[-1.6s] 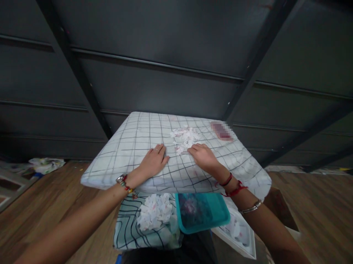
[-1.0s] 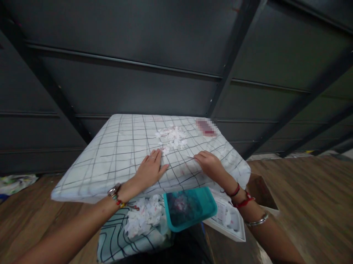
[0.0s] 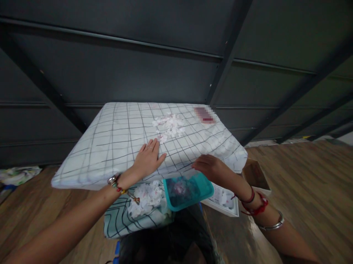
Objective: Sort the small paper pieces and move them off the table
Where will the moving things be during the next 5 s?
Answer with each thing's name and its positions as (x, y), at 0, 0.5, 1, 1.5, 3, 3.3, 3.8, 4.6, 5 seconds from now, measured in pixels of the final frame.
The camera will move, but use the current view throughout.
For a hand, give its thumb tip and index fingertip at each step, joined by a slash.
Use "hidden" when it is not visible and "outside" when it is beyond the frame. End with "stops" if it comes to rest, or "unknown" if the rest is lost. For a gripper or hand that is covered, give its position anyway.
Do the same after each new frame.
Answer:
small clear plastic scraper: (188, 172) (177, 161) (189, 139) (178, 127) (174, 141) (178, 136) (177, 135) (178, 134) (180, 133)
left hand: (165, 154)/(159, 142) (165, 154)/(159, 142) (164, 149)/(158, 137) (159, 135)/(158, 120) (154, 143)/(156, 126) unknown
right hand: (196, 168)/(193, 171) (184, 161)/(181, 163) (195, 139)/(192, 141) (181, 125)/(180, 128) (181, 142)/(179, 144) (182, 136)/(183, 139) (183, 134)/(184, 137) (184, 133)/(184, 137) (185, 132)/(185, 136)

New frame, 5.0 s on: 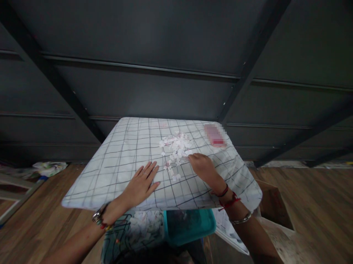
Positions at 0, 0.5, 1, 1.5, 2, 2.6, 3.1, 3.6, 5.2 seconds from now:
small clear plastic scraper: (185, 159) (188, 159) (190, 158) (189, 159) (181, 164) (177, 176) (173, 173) (178, 179) hidden
right hand: (191, 160)/(191, 162) (195, 160)/(195, 163) (195, 158)/(196, 161) (196, 159)/(197, 161) (189, 165)/(188, 168) (185, 177)/(184, 179) (180, 177)/(179, 177) (185, 180)/(185, 182) (216, 138)/(214, 139)

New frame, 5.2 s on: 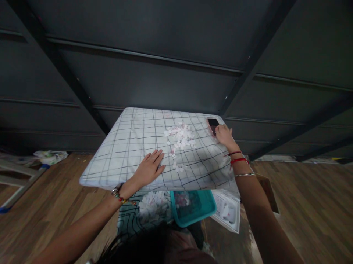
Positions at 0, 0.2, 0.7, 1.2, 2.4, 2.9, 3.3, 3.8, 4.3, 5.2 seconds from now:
small clear plastic scraper: hidden hidden (208, 139) (209, 134) (184, 164) (182, 165) (183, 167) (184, 164) (191, 164) (180, 168)
right hand: (217, 129)/(215, 131) (217, 129)/(215, 131) (210, 133)/(207, 136) (214, 130)/(210, 133) (191, 163)/(189, 165) (189, 164)/(187, 166) (191, 166)/(187, 166) (193, 164)/(189, 163) (199, 166)/(194, 164) (187, 169)/(185, 168)

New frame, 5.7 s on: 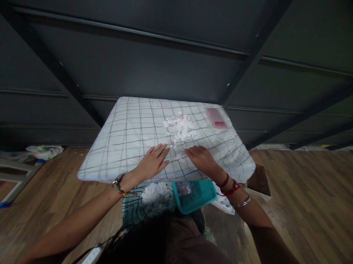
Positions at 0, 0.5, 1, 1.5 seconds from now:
small clear plastic scraper: (181, 153) (185, 151) (192, 152) (194, 161)
right hand: (190, 155)/(187, 154) (193, 153)/(190, 151) (200, 153)/(195, 151) (201, 163)/(196, 162)

